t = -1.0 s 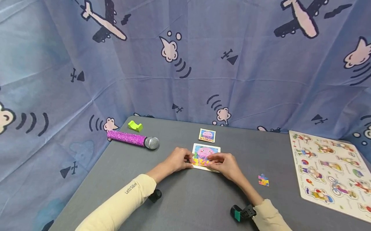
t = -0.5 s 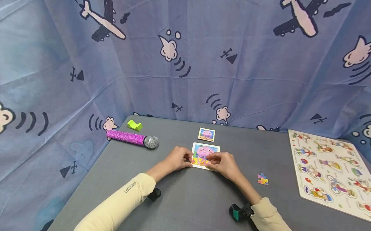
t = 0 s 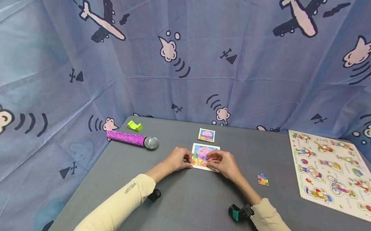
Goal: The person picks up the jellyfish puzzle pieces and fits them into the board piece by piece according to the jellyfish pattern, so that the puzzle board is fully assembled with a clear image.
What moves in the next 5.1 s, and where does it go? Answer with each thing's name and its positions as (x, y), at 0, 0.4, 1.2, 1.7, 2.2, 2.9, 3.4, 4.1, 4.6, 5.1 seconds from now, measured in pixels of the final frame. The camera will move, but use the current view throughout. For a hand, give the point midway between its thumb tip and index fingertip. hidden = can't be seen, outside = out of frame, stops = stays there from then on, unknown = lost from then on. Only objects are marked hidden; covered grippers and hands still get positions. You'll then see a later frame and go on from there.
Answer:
blue, purple and yellow jigsaw corner piece: (263, 180) (263, 180) (263, 180) (263, 180) (263, 179) (265, 178) (258, 174) (245, 168) (232, 165) (220, 163)
right hand: (213, 161) (212, 161) (237, 165) (260, 169) (271, 178) (272, 178) (267, 174) (253, 168) (241, 165) (229, 163)

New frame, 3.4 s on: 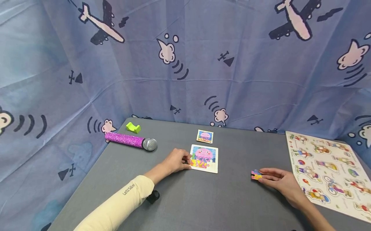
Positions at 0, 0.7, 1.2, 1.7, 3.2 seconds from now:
blue, purple and yellow jigsaw corner piece: (256, 175) (243, 169) (230, 166) (218, 164) (212, 165)
right hand: (265, 174) (251, 169) (239, 166) (227, 164) (218, 165)

